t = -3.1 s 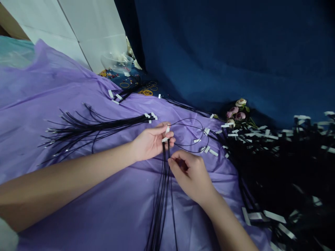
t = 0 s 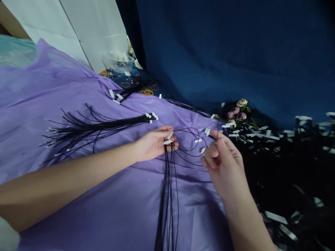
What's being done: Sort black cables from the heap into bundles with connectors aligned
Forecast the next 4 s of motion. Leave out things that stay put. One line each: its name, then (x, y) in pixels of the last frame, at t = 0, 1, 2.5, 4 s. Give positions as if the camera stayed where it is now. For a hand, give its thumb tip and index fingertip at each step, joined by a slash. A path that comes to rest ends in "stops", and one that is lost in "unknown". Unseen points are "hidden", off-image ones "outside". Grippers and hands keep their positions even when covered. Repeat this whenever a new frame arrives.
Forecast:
black cable harness with white connectors: (167, 149) (168, 150) (168, 150) (168, 155)
left hand: (173, 133)/(172, 132) (173, 134)/(174, 134) (175, 136)/(175, 135) (180, 146)/(180, 148)
right hand: (219, 138)/(212, 136) (191, 149)/(191, 157) (191, 151)/(190, 151) (182, 156)/(179, 150)

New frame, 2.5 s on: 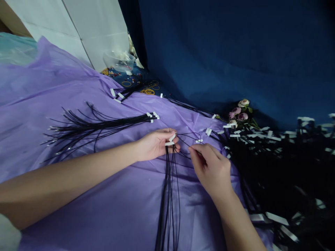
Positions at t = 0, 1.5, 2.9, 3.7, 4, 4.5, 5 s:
left hand: (177, 135)/(177, 135) (182, 146)/(181, 148) (179, 137)/(177, 138) (178, 135)/(177, 137) (178, 136)/(177, 138) (179, 136)/(177, 138) (180, 140)/(180, 139)
right hand: (193, 151)/(191, 151) (184, 156)/(180, 150) (176, 162)/(170, 163) (212, 138)/(208, 142) (236, 133)/(230, 135) (209, 144)/(191, 168) (192, 147)/(181, 175)

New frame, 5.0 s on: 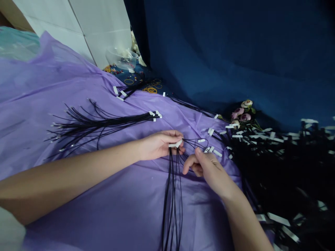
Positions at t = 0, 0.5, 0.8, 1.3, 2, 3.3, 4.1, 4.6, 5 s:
right hand: (196, 147)/(184, 174) (198, 144)/(185, 173) (200, 144)/(186, 171) (199, 143)/(187, 172) (197, 142)/(186, 169) (199, 142)/(183, 171) (197, 142)/(188, 172) (194, 145)/(188, 156) (189, 148)/(191, 141)

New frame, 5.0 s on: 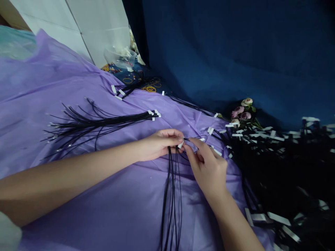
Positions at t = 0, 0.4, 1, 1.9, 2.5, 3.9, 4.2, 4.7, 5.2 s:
left hand: (185, 140)/(184, 140) (186, 144)/(184, 144) (186, 144)/(184, 144) (180, 134)/(178, 132) (178, 131)/(178, 129) (180, 136)/(179, 134) (179, 136)/(180, 134) (180, 139)/(181, 135) (184, 142)/(183, 139)
right hand: (188, 147)/(190, 141) (190, 148)/(188, 145) (190, 149)/(187, 145) (192, 154)/(186, 153) (186, 158)/(175, 159) (191, 147)/(184, 162) (191, 146)/(184, 162) (192, 145)/(184, 163) (191, 148)/(185, 159)

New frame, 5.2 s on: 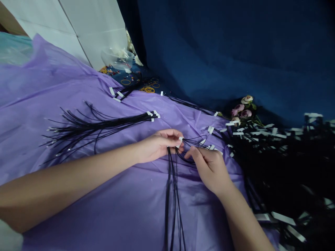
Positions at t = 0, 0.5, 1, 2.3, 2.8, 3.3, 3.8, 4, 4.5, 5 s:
left hand: (183, 143)/(183, 139) (185, 151)/(184, 147) (185, 153)/(184, 149) (179, 133)/(177, 132) (181, 135)/(178, 134) (180, 136)/(177, 135) (181, 138)/(179, 137) stops
right hand: (191, 148)/(185, 160) (189, 152)/(185, 162) (188, 154)/(183, 161) (184, 158)/(175, 158) (216, 136)/(213, 139) (246, 134)/(237, 133) (183, 172)/(182, 175) (179, 173)/(175, 177) (182, 169)/(179, 174) (181, 170)/(176, 172)

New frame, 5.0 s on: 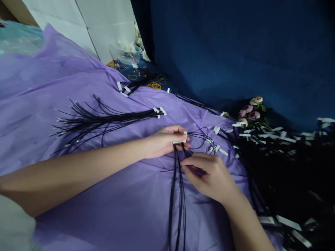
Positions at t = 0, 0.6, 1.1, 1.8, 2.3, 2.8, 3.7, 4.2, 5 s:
right hand: (187, 167)/(181, 169) (187, 176)/(183, 181) (190, 181)/(185, 185) (188, 180)/(183, 185) (186, 178)/(178, 182) (188, 180)/(182, 185) (209, 153)/(208, 159) (213, 146)/(212, 151) (211, 146)/(210, 149)

